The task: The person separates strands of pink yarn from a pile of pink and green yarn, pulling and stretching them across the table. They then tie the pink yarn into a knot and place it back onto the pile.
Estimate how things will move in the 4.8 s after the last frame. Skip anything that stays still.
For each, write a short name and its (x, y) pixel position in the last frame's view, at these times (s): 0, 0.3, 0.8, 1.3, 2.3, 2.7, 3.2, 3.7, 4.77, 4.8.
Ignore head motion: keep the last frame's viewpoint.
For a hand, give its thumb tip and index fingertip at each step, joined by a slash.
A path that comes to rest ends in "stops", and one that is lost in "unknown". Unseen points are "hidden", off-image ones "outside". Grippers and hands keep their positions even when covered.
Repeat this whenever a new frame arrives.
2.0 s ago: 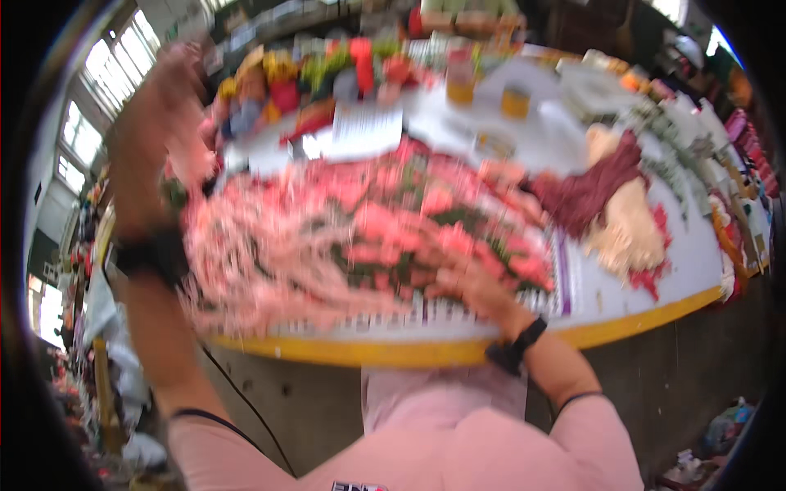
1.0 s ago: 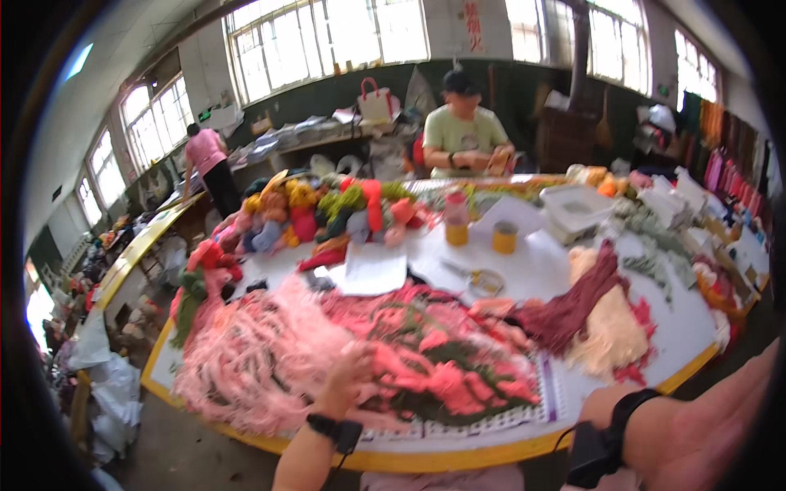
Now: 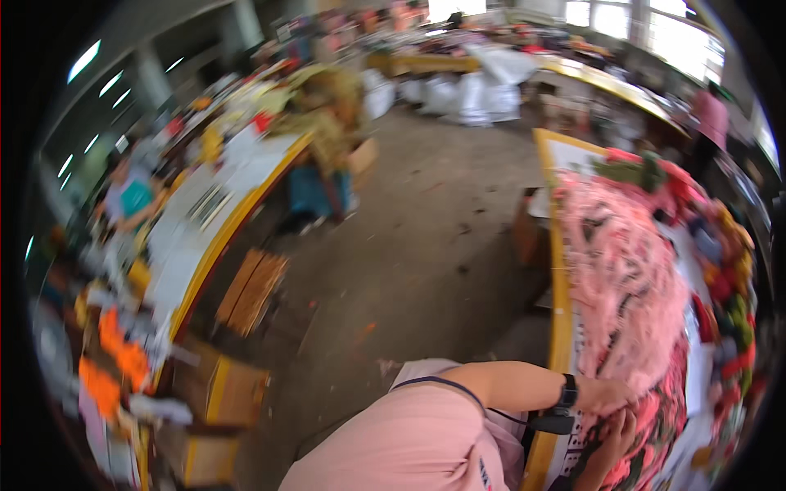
large light pink yarn bundle: (641, 325) (641, 310) (631, 290) (638, 305) (630, 306) (626, 297) (630, 316) (647, 347) (648, 362) (648, 361)
left hand: (631, 404)/(630, 415) (633, 409)/(638, 410) (635, 388)/(640, 385) (620, 392)/(623, 392) (624, 401)/(623, 402) (626, 400)/(625, 400) (623, 415)/(621, 416) (621, 387)/(617, 413) (612, 405)/(616, 407) (611, 407)/(615, 409)
right hand: (621, 411)/(618, 409) (622, 410)/(615, 408) (617, 392)/(614, 387) (612, 401)/(613, 394) (610, 404)/(616, 395) (608, 402)/(611, 391) (614, 419)/(616, 409) (609, 415)/(605, 410) (608, 426)/(602, 425) (609, 426)/(602, 425)

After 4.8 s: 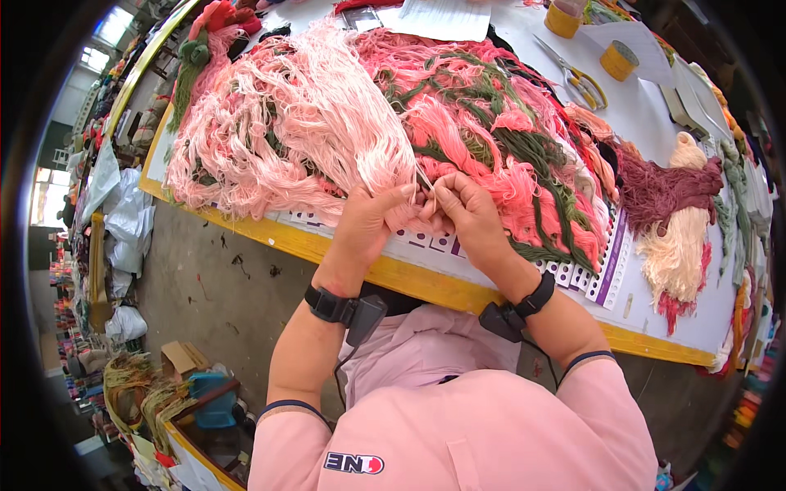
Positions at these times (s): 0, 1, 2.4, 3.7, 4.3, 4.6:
right hand: (439, 188)/(433, 197) (424, 196)/(421, 199) (434, 194)/(429, 201) (424, 203)/(424, 205) (426, 193)/(426, 195) (420, 201)/(422, 203)

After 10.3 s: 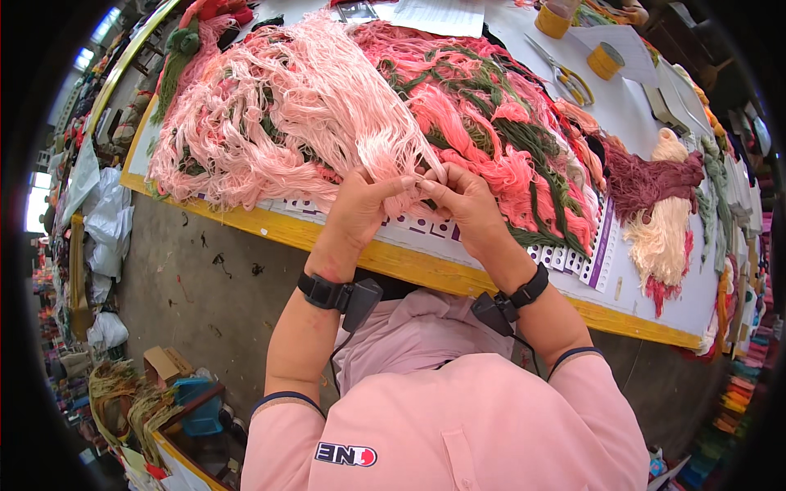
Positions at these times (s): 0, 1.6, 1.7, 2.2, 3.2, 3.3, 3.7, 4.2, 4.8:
large light pink yarn bundle: (359, 103) (303, 120) (280, 122) (250, 150) (333, 119) (354, 109) (367, 122) (375, 135) (369, 131)
thin bunch of light pink yarn strands: hidden (480, 163) (516, 118) (589, 148) (571, 223) (577, 211) (608, 248) (616, 251) (620, 249)
left hand: (407, 176)/(411, 160) (228, 109)/(243, 90) (189, 114)/(191, 95) (138, 53)/(140, 39) (346, 27)/(338, 43) (431, 75)/(434, 74) (493, 155)/(478, 144) (503, 162)/(506, 168) (490, 140)/(495, 144)
right hand: (426, 184)/(426, 186) (535, 196)/(528, 191) (644, 177)/(639, 175) (743, 243)/(739, 251) (720, 267)/(711, 279) (684, 218)/(674, 229) (508, 199)/(512, 201) (513, 174)/(510, 185) (521, 185)/(517, 190)

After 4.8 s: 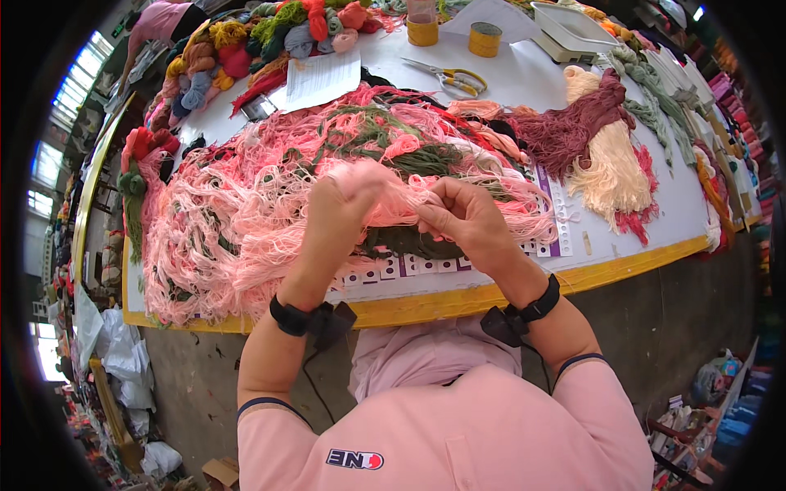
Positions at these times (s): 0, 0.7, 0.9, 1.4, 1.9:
large light pink yarn bundle: (285, 227) (219, 241) (205, 280) (283, 222) (291, 223)
thin bunch of light pink yarn strands: (526, 221) (606, 226) (599, 224) (550, 211) (550, 211)
left hand: (380, 186)/(387, 186) (102, 208)/(104, 198) (96, 228)/(91, 209) (399, 257)/(397, 259) (399, 264)/(394, 263)
right hand: (419, 211)/(421, 215) (723, 220)/(721, 222) (678, 156)/(676, 146) (432, 225)/(442, 214) (429, 218)/(427, 215)

